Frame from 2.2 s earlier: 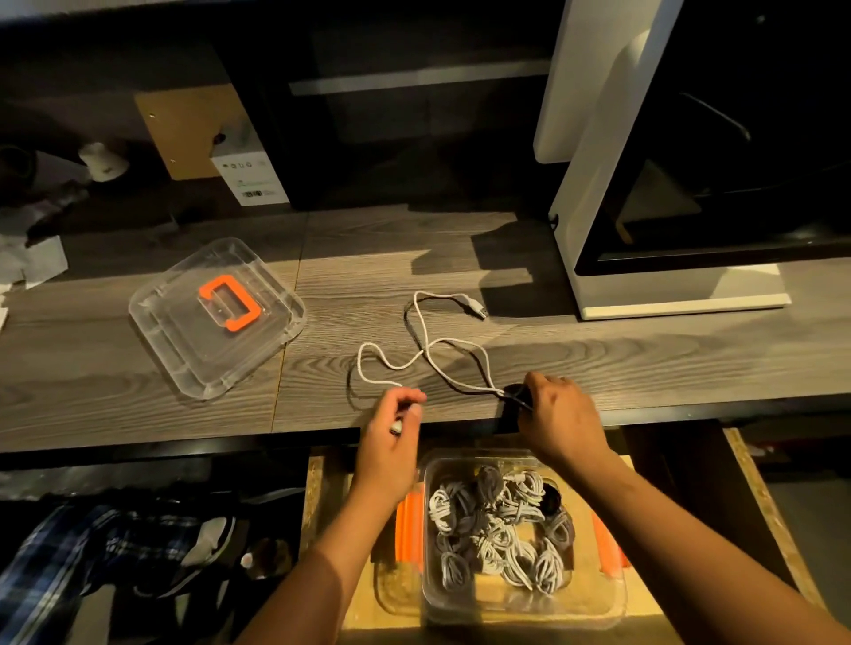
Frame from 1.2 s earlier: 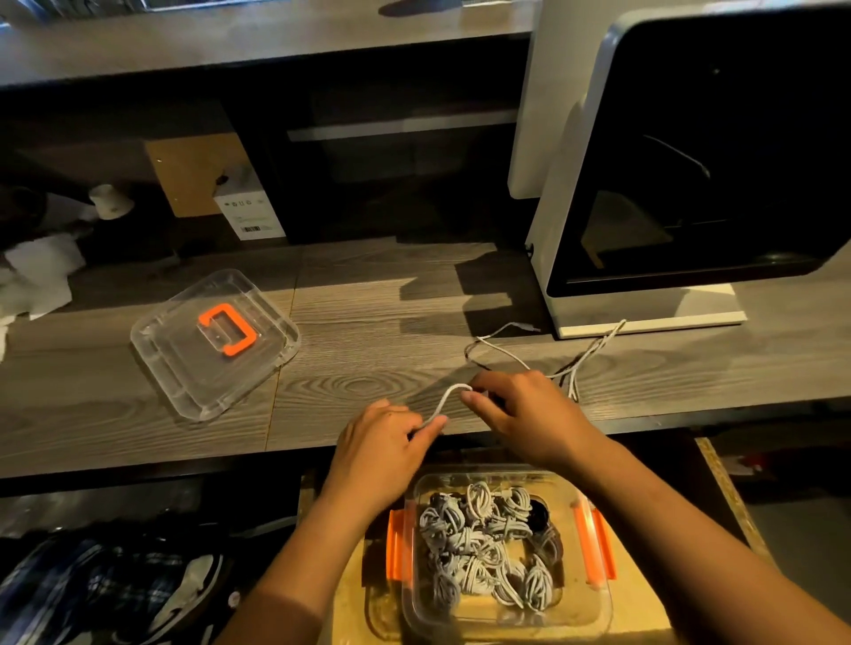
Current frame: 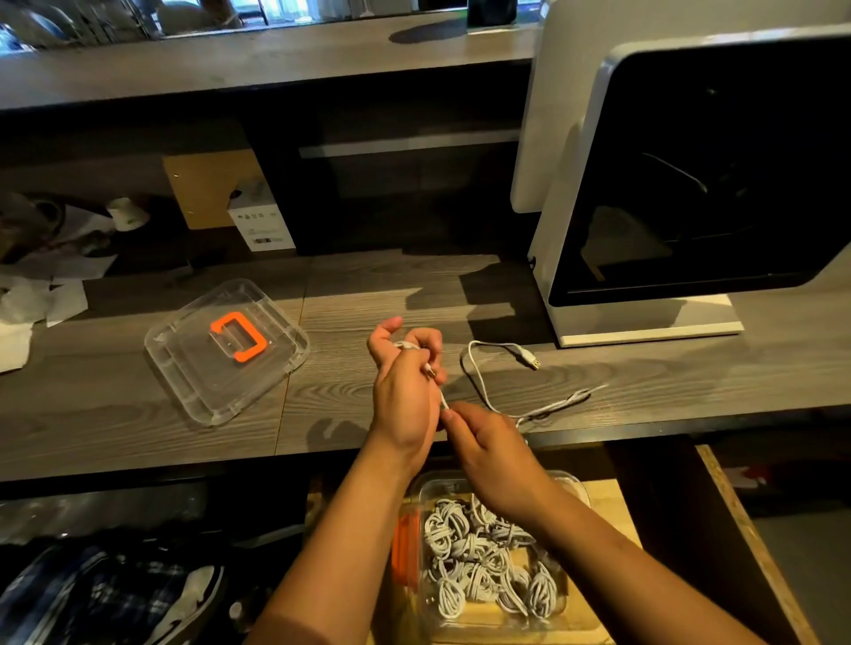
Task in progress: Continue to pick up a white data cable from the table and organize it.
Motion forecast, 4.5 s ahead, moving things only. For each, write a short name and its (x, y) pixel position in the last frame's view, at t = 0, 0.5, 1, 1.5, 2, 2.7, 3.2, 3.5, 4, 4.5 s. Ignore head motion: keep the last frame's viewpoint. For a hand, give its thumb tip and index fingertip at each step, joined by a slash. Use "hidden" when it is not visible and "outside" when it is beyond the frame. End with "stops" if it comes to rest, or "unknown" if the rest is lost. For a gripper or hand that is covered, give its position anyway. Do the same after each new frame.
white USB cable: (487, 402) (471, 398) (471, 399) (482, 408) (504, 402) (463, 416) (442, 413) (442, 412) (501, 363) (464, 407)
left hand: (423, 352)/(411, 319) (431, 341)/(461, 330) (422, 347)/(446, 343) (472, 401)/(435, 423) (465, 398)/(474, 361) (442, 329)/(448, 327) (398, 302)/(412, 294) (440, 333)/(426, 353) (482, 392)/(497, 370) (447, 325)/(474, 327)
right hand: (439, 409)/(431, 438) (438, 422)/(417, 426) (448, 429)/(417, 421) (478, 411)/(484, 414) (509, 341)/(505, 340) (458, 431)/(449, 434) (431, 435)/(411, 446) (461, 409)/(451, 426) (536, 321)/(525, 326) (450, 403)/(450, 449)

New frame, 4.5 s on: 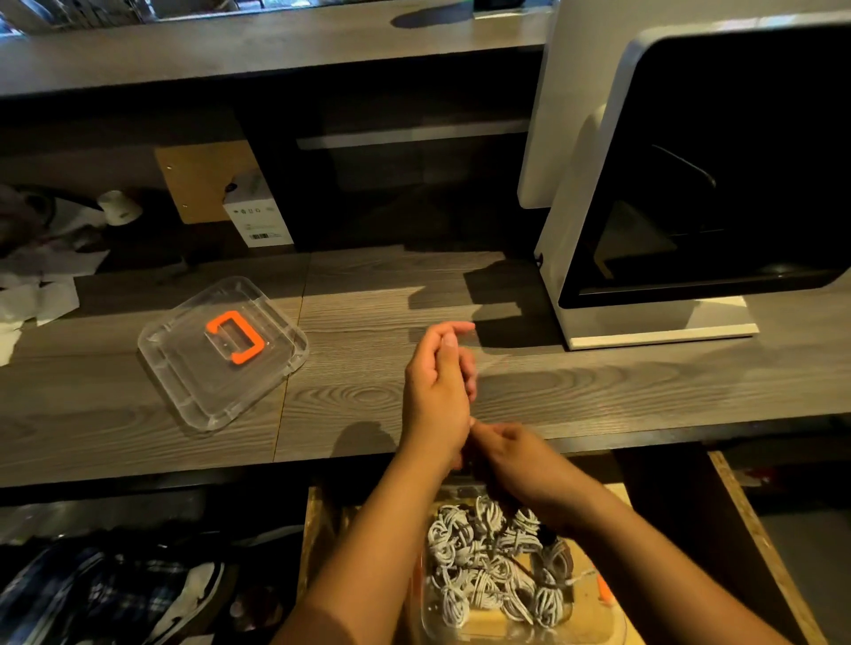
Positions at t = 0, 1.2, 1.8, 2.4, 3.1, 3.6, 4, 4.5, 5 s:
white USB cable: (472, 420) (495, 376) (447, 388) (428, 408) (487, 392) (450, 364) (432, 445) (475, 371) (460, 381)
left hand: (455, 332)/(484, 336) (462, 406)/(483, 382) (425, 295)/(450, 299) (423, 328)/(425, 322) (450, 422)/(473, 388) (462, 333)/(483, 335) (429, 350)/(430, 347) (478, 404)/(441, 398) (470, 368)/(490, 329)
right hand: (457, 414)/(457, 464) (524, 358)/(521, 374) (426, 429)/(413, 415) (451, 406)/(437, 418) (523, 372)/(516, 375) (441, 445)/(428, 452) (456, 453)/(457, 472) (529, 341)/(522, 347) (524, 346)/(522, 367)

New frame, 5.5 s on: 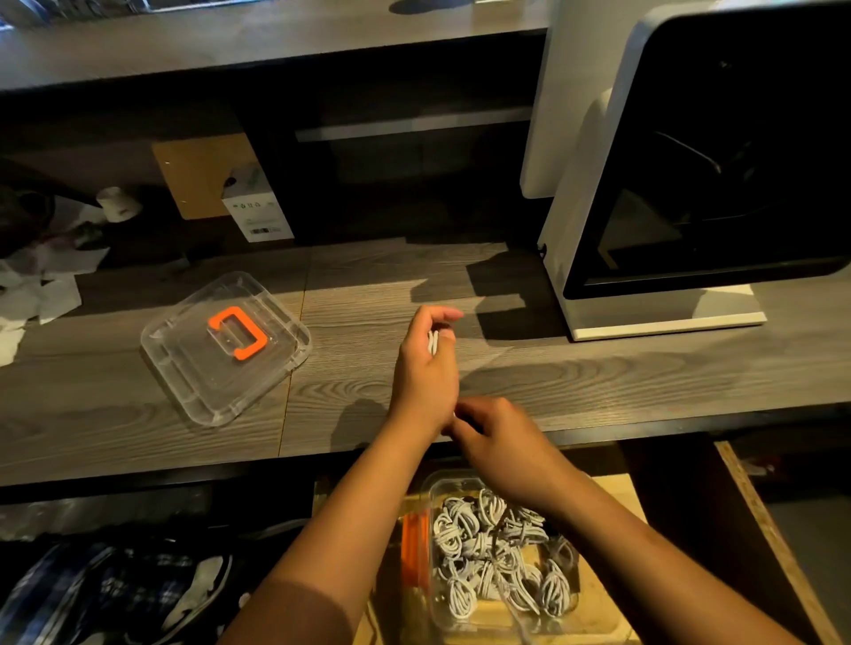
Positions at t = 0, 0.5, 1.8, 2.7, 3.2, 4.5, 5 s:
white USB cable: (435, 344) hidden (486, 392) (490, 398) (494, 377) (490, 417) (434, 364)
left hand: (447, 329)/(465, 316) (475, 346)/(489, 385) (480, 390)/(472, 386) (487, 394)/(481, 399) (487, 364)/(492, 382) (489, 399)/(487, 419) (417, 356)/(434, 368)
right hand: (439, 414)/(436, 433) (443, 436)/(438, 439) (503, 381)/(494, 382) (489, 402)/(485, 414) (482, 379)/(474, 413) (497, 361)/(498, 376) (456, 427)/(455, 423)

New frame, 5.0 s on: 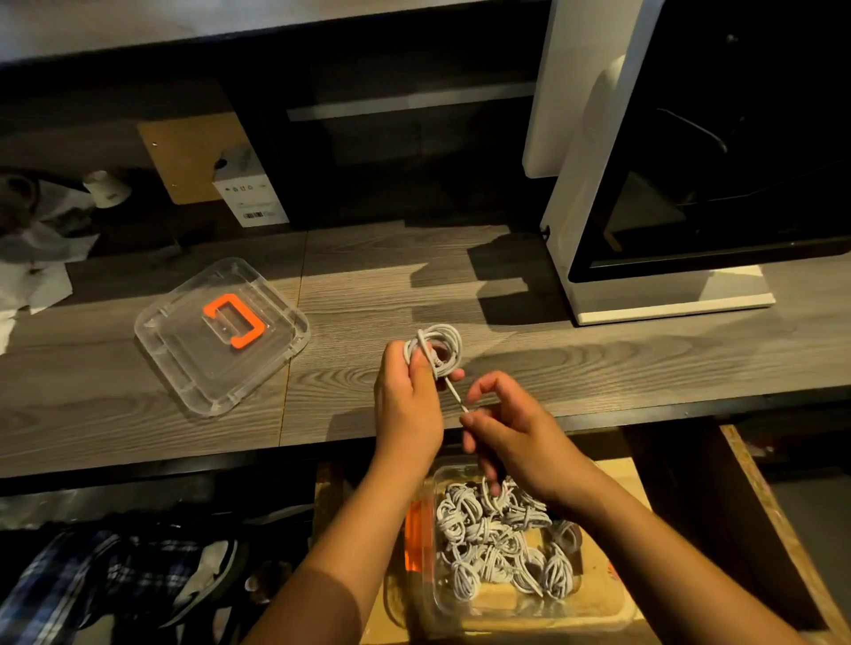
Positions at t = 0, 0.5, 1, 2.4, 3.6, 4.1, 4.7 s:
white USB cable: (436, 351) (466, 386) (490, 384) (529, 384) (516, 367) (515, 375) (477, 367)
left hand: (418, 342)/(436, 355) (452, 391)/(462, 391) (476, 375)/(507, 376) unknown
right hand: (460, 415)/(459, 411) (485, 386)/(463, 382) (488, 344)/(480, 336) (547, 386)/(514, 356) (544, 371)/(520, 362) (526, 414)/(514, 391) (478, 362)/(477, 322)

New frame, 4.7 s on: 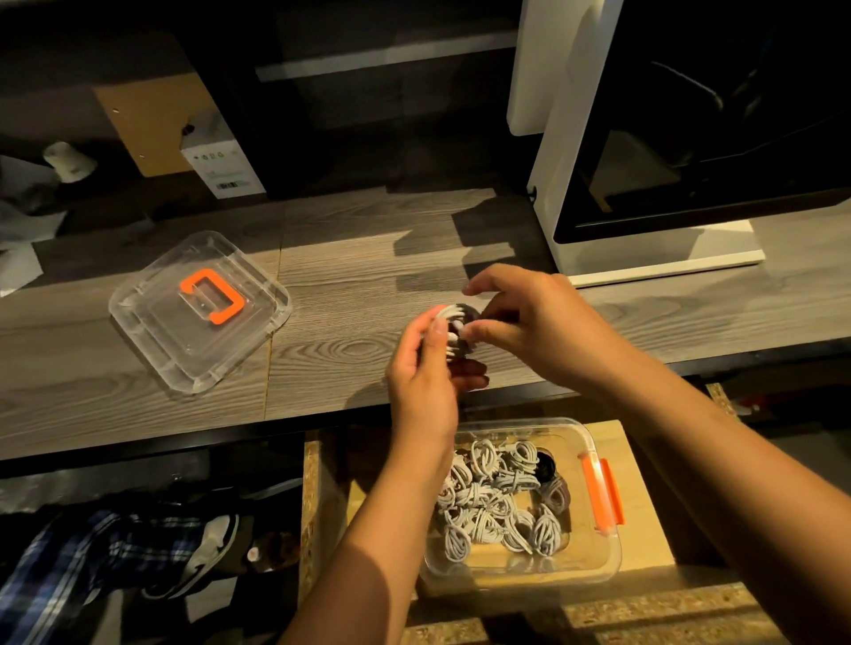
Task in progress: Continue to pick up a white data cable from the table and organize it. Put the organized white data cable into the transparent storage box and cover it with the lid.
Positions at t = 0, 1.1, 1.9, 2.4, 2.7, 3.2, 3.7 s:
white USB cable: (457, 331) (488, 474) hidden hidden hidden hidden hidden
clear lid with orange handle: (199, 311) (199, 311) (199, 311) (407, 286) (437, 291) (508, 469) (509, 508)
left hand: (441, 320)/(452, 306) (472, 475)/(472, 455) (326, 352)/(295, 318) (382, 326)/(391, 321) (332, 297)/(331, 285) (421, 470)/(384, 436) (427, 503)/(408, 473)
right hand: (458, 326)/(456, 285) (516, 469)/(502, 464) (443, 363)/(446, 341) (494, 321)/(505, 293) (550, 298)/(549, 262) (594, 458)/(586, 432) (589, 481)/(593, 452)

